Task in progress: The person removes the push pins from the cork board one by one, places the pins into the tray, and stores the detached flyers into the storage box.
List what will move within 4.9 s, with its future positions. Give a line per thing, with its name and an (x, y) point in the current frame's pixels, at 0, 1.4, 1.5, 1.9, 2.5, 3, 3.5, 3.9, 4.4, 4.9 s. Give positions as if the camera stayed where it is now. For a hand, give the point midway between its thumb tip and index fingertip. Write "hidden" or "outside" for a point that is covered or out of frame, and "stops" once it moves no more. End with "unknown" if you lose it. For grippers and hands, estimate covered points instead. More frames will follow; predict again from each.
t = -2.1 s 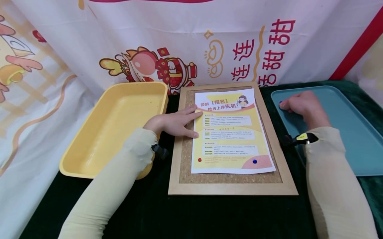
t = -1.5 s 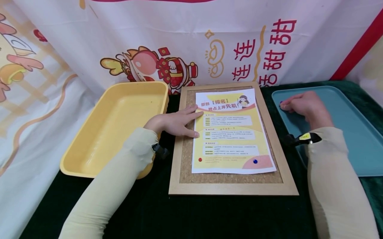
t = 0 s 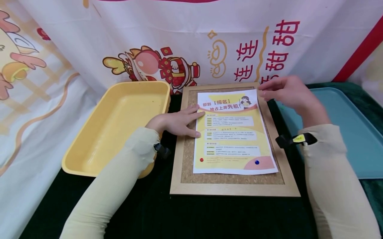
right hand: (255, 88) (210, 126) (210, 128) (207, 139) (198, 155) (197, 160) stops

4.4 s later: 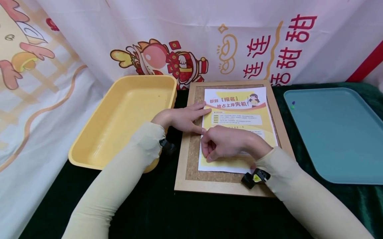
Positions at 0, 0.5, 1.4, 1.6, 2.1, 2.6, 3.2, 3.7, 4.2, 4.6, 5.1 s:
red push pin: hidden hidden hidden hidden hidden hidden hidden hidden hidden (229, 125) (245, 112)
right hand: (204, 159) (204, 159) (203, 159) (204, 159) (205, 159) (205, 158) (204, 157) (206, 155) (215, 136) (226, 124) (240, 112)

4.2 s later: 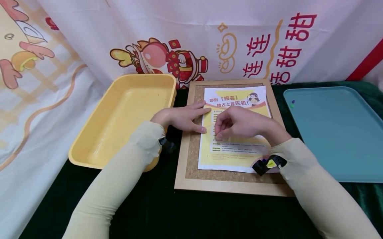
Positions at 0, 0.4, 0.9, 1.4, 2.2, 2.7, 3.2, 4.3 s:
red push pin: hidden (229, 124) (244, 111) (253, 107) (257, 105) (257, 105) (257, 106) hidden
right hand: (215, 135) (226, 123) (239, 111) (247, 104) (252, 102) stops

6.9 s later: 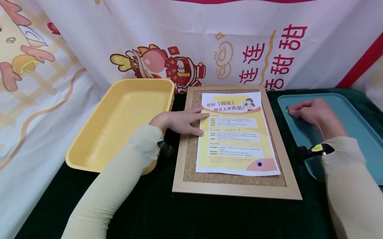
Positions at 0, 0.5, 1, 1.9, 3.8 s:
right hand: (287, 109) (288, 109) (272, 122) (256, 166) (253, 152)

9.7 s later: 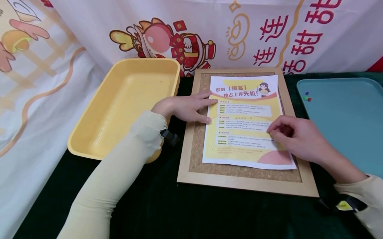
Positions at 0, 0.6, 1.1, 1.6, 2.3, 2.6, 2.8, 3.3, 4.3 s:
right hand: (265, 133) (273, 126) (290, 115) (317, 109) (326, 116) (326, 117) (325, 118) (312, 115) (278, 124)

